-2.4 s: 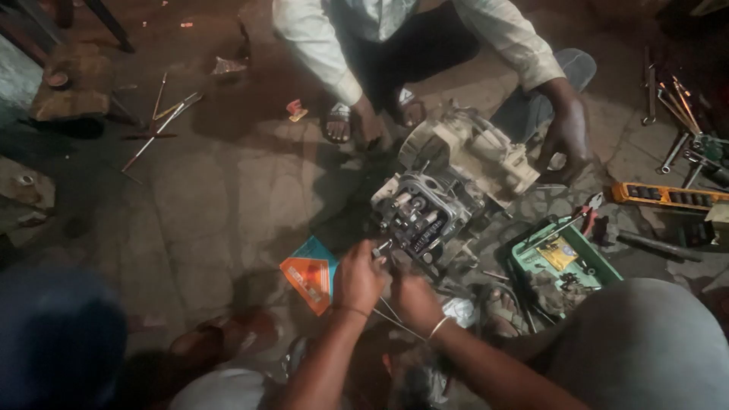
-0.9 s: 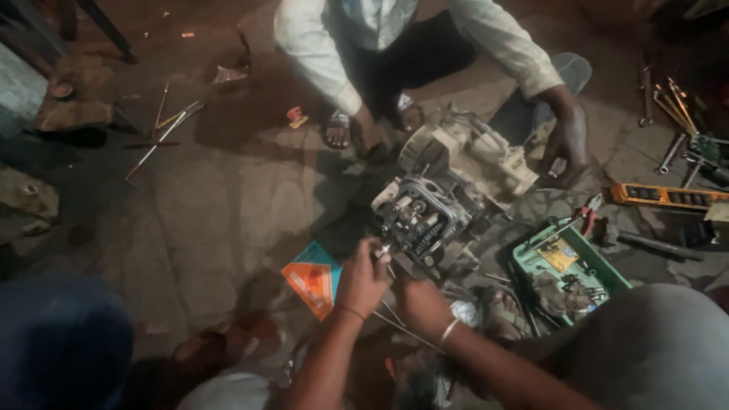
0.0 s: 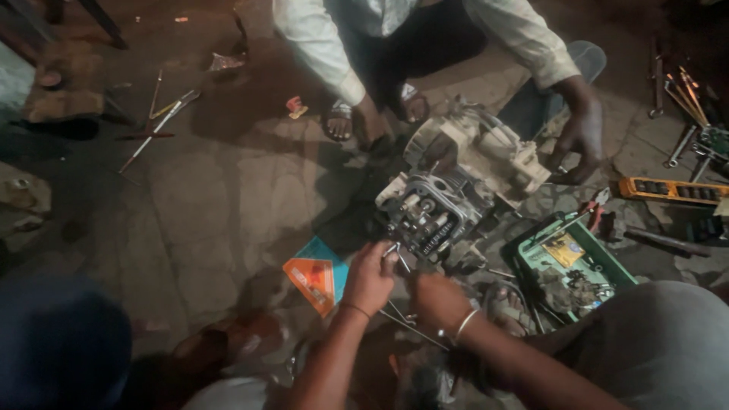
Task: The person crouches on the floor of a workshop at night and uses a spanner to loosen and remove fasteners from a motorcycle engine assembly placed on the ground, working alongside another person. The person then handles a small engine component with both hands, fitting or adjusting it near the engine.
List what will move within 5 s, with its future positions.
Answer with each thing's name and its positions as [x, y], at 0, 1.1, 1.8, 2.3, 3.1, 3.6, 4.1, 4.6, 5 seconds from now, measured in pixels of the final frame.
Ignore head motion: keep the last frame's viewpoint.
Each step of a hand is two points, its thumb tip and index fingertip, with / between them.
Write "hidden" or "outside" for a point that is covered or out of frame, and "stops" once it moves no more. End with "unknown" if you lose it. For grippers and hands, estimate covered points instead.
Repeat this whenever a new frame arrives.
silver spanner: [407, 266] [443, 348] [416, 359] [414, 360] [409, 309] [405, 275] [405, 274] [408, 272] [409, 269]
left hand: [392, 255]/[391, 245] [391, 247]/[386, 259] [395, 247]/[392, 246] [395, 244]/[393, 244] [390, 244]/[387, 249] [386, 249]/[377, 235] [382, 248]/[380, 244] [384, 246]/[383, 252] [376, 248]/[369, 259]
right hand: [418, 313]/[420, 301] [431, 343]/[428, 348] [427, 377]/[432, 389] [439, 387]/[432, 376] [441, 335]/[444, 335] [407, 288]/[414, 298] [405, 284]/[416, 295] [421, 291]/[419, 287] [426, 305]/[428, 280]

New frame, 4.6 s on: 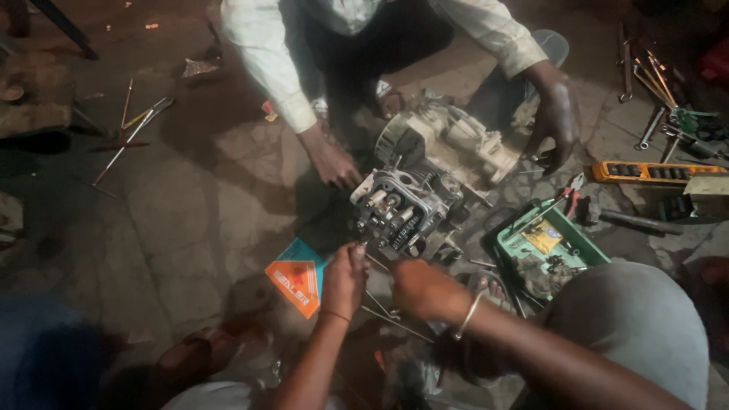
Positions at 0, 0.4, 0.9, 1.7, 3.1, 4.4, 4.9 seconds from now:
left hand: [360, 245]/[362, 250] [353, 246]/[348, 258] [354, 248]/[353, 260] [353, 247]/[358, 253] [353, 239]/[357, 256] [354, 237]/[360, 253] [355, 231]/[354, 243]
right hand: [398, 288]/[397, 283] [404, 302]/[405, 276] [401, 306]/[403, 269] [378, 289]/[395, 274] [382, 278]/[388, 284] [378, 290]/[375, 285] [393, 282]/[395, 280]

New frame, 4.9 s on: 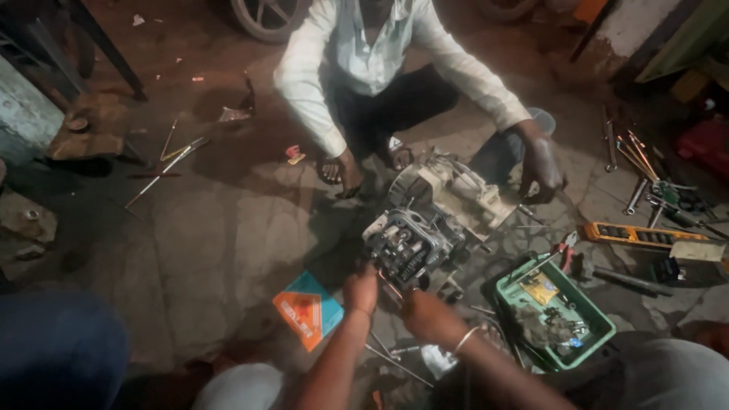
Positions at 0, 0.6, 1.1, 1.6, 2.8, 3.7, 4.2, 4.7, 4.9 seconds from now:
silver spanner: [394, 292] [389, 280] [398, 276] [396, 279] [391, 271] [396, 346] [387, 335] stops
right hand: [404, 311]/[406, 311] [403, 303]/[409, 307] [404, 299]/[408, 306] [408, 307]/[413, 309] [401, 307]/[403, 309] [417, 368]/[411, 364] [413, 378]/[411, 370] [456, 377]/[465, 367] [455, 367]/[453, 358]

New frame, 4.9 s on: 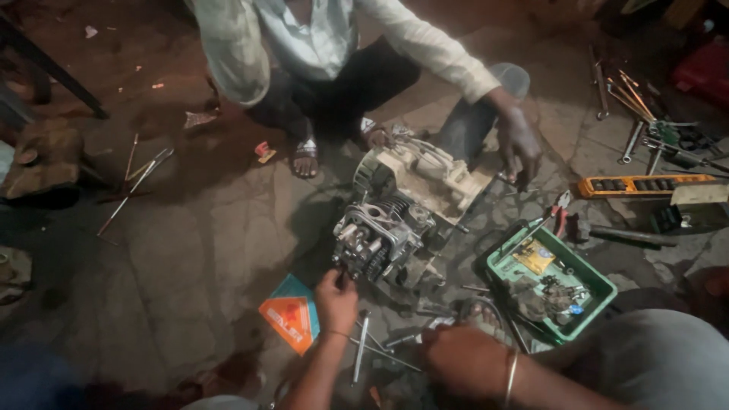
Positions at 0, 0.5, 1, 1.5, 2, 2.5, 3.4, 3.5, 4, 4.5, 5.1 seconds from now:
silver spanner: [360, 348] [360, 348] [378, 353] [393, 357] [405, 360] [415, 355] hidden hidden hidden hidden hidden
left hand: [350, 275]/[350, 275] [349, 283]/[347, 275] [366, 305]/[361, 303] [370, 283]/[348, 267] [373, 285]/[348, 268] [367, 284]/[347, 263] [347, 302]/[348, 275] [331, 286]/[359, 280] [379, 272]/[376, 265] [382, 273]/[372, 260] [375, 273]/[385, 258]
right hand: [438, 375]/[437, 363] [443, 380]/[440, 367] [394, 356]/[401, 348] [282, 303]/[283, 297] [361, 316]/[353, 308] [387, 319]/[385, 323] [373, 317]/[365, 310] [372, 315]/[363, 310] [367, 310]/[361, 308] [368, 303]/[358, 299] [361, 306]/[351, 305]

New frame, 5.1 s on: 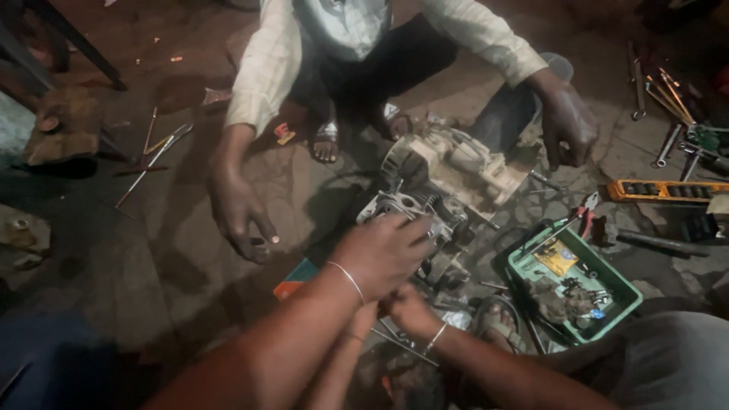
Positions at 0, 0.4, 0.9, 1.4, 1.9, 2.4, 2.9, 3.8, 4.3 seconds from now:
left hand: [407, 267]/[418, 252] [408, 264]/[413, 252] [390, 273]/[387, 253] [363, 269]/[359, 257] [368, 272]/[361, 260] [364, 275]/[359, 261] [367, 276]/[361, 261] [367, 275]/[359, 260] [373, 273]/[357, 252]
right hand: [380, 297]/[369, 295] [380, 297]/[370, 292] [379, 294]/[369, 283] [370, 298]/[364, 291] [372, 299]/[366, 288] [372, 300]/[368, 283] [368, 301]/[366, 284] [353, 308]/[354, 290] [369, 304]/[377, 283]

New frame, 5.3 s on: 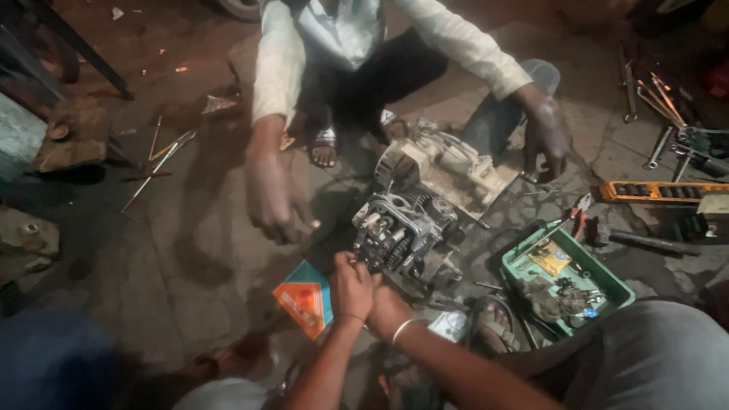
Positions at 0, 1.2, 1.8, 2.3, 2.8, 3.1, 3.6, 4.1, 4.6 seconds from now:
left hand: [361, 261]/[354, 257] [357, 255]/[353, 253] [362, 266]/[362, 269] [359, 271]/[356, 265] [361, 264]/[364, 273] [358, 263]/[359, 275] [361, 271]/[357, 265] stops
right hand: [358, 299]/[370, 290] [413, 284]/[397, 288] [412, 288]/[401, 286] [413, 299]/[403, 289] [417, 311]/[401, 293] [418, 311]/[401, 287] [406, 283]/[394, 281] [416, 316]/[415, 316] [411, 333]/[412, 332]

